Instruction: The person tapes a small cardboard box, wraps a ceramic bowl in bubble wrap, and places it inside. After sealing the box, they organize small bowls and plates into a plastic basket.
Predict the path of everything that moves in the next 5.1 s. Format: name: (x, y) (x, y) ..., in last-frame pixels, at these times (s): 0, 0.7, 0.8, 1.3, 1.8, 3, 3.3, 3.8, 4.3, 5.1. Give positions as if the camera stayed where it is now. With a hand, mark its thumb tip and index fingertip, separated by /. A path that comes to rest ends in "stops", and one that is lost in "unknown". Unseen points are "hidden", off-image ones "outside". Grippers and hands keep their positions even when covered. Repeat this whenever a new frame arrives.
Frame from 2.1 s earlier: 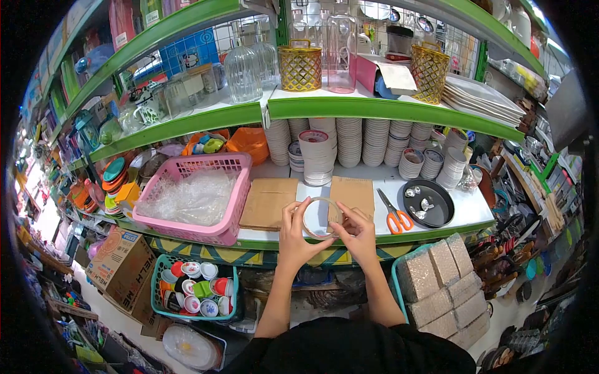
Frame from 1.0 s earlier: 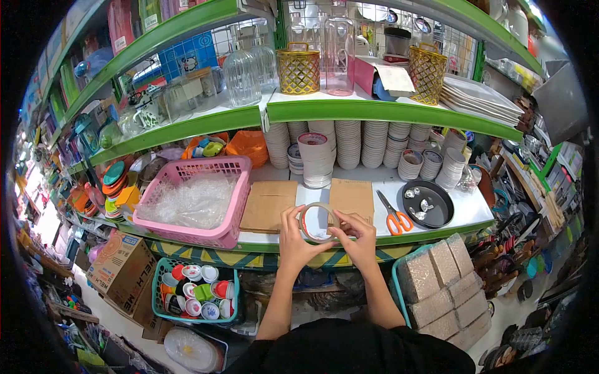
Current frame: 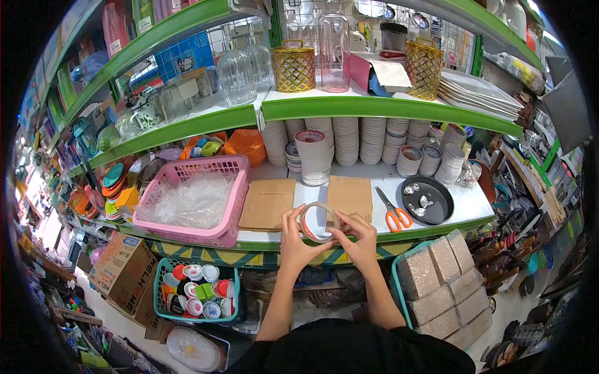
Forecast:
roll of clear tape: (319, 223) (320, 221) (319, 220) (319, 219) (320, 224) (320, 222) (321, 223) (319, 222) (319, 226) (327, 234)
left hand: (333, 240)/(302, 205) (331, 240)/(304, 203) (331, 239)/(303, 202) (332, 239)/(304, 202) (334, 239)/(308, 204) (332, 236)/(308, 204) (332, 237)/(310, 206) (332, 237)/(308, 204) (330, 245)/(312, 204) (339, 252)/(322, 216)
right hand: (333, 230)/(336, 210) (333, 227)/(337, 207) (333, 226)/(335, 207) (332, 226)/(336, 207) (329, 227)/(335, 212) (330, 222)/(336, 212) (333, 221)/(340, 218) (334, 221)/(335, 212) (338, 224)/(338, 219) (339, 220)/(342, 218)

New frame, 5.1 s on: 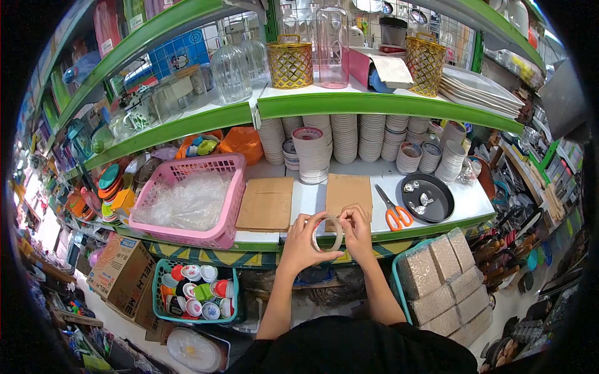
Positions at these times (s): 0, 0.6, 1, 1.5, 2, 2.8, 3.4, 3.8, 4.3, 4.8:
roll of clear tape: (327, 235) (327, 238) (325, 238) (332, 238) (340, 234) (342, 239) stops
left hand: (339, 254)/(321, 216) (339, 251)/(327, 221) (337, 251)/(325, 221) (342, 253)/(330, 226) (349, 240)/(341, 223) (351, 235)/(341, 222) (352, 239)/(341, 218) stops
right hand: (339, 220)/(342, 219) (339, 221)/(342, 220) (336, 220)/(339, 219) (336, 219)/(340, 217) (344, 208)/(347, 204) (346, 205)/(346, 202) (343, 212)/(346, 206) stops

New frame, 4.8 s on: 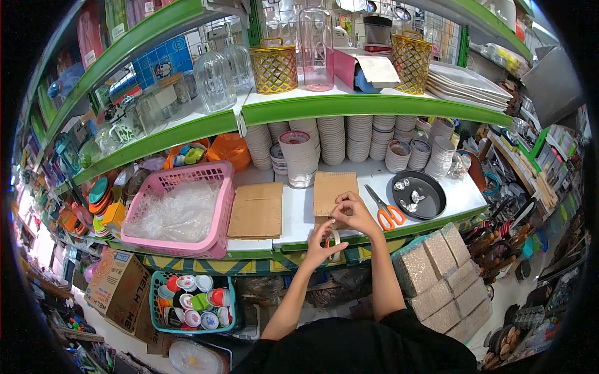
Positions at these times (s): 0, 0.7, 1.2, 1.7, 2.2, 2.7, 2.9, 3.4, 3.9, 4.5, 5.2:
right hand: (335, 215)/(337, 214) (332, 208)/(335, 206) (332, 210)/(335, 208) (331, 208)/(338, 199) (329, 211)/(338, 202) (329, 205)/(336, 199) (330, 212)/(335, 199) (329, 207)/(334, 198) (354, 199)/(354, 192) (384, 217)/(390, 209) (384, 217)/(387, 201)

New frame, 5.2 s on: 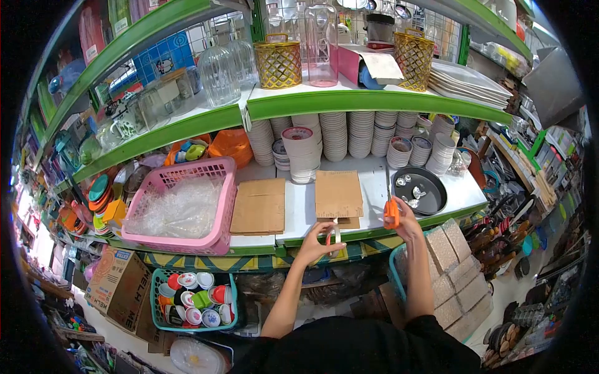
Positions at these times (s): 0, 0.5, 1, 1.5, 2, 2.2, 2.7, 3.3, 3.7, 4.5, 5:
roll of clear tape: (334, 241) (333, 242) (333, 243) (333, 244) (333, 245) (333, 245) (330, 243) (326, 241) (306, 233) (300, 219) (301, 218)
orange-handled scissors: (390, 203) (385, 233) (371, 230) (369, 229) (369, 227) (369, 227) (372, 228) (380, 237) (387, 211) (373, 210) (381, 212)
left hand: (343, 246)/(334, 225) (342, 247)/(333, 227) (342, 247)/(332, 228) (342, 247)/(331, 228) (343, 249)/(333, 229) (342, 249)/(332, 228) (340, 250)/(333, 228) (334, 247)/(327, 225) (317, 237)/(307, 219) (317, 225)/(311, 207) (325, 226)/(317, 201)
right hand: (387, 212)/(390, 196) (391, 246)/(380, 230) (375, 242)/(368, 230) (373, 240)/(365, 228) (374, 239)/(365, 226) (377, 233)/(366, 225) (380, 236)/(371, 225) (387, 247)/(375, 235) (381, 213)/(383, 209) (368, 217)/(374, 210) (364, 218)/(367, 203)

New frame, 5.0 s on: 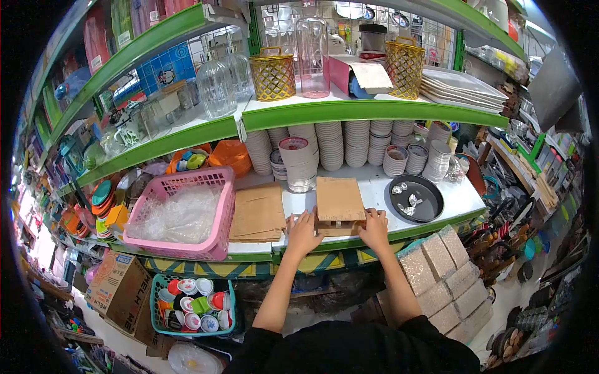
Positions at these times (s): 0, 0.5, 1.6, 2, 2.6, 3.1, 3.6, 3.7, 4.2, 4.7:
left hand: (321, 233)/(312, 209) (332, 236)/(309, 194) (331, 216)/(319, 196) (326, 211)/(319, 197) (326, 211)/(320, 201) stops
right hand: (359, 226)/(362, 211) (357, 212)/(357, 195) (351, 211)/(357, 193) (354, 203)/(360, 185) (352, 204)/(353, 195) (335, 203)/(352, 196) (332, 204)/(352, 194) stops

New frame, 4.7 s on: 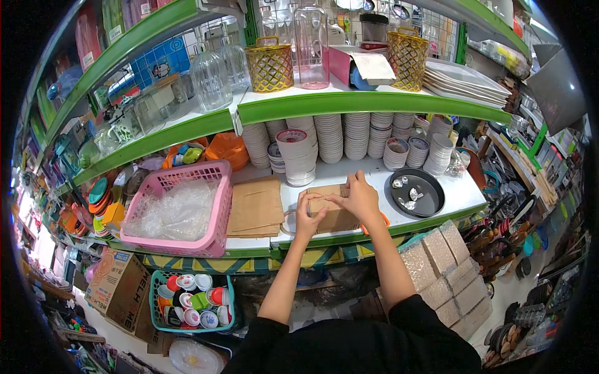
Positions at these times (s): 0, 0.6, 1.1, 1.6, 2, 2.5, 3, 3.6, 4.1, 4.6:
left hand: (327, 209)/(318, 198) (323, 205)/(312, 192) (316, 207)/(308, 199) (310, 207)/(306, 197) (314, 208)/(301, 195) (326, 212)/(312, 192) (299, 207)/(297, 208) (310, 209)/(306, 194) (311, 208)/(313, 190) (326, 209)/(310, 192)
right hand: (328, 198)/(351, 186) (356, 198)/(360, 192) (365, 203)/(361, 197) (364, 204)/(365, 197) (353, 210)/(364, 194) (347, 212)/(364, 191) (369, 204)/(371, 207) (360, 204)/(359, 192) (360, 206)/(350, 185) (349, 213)/(351, 190)

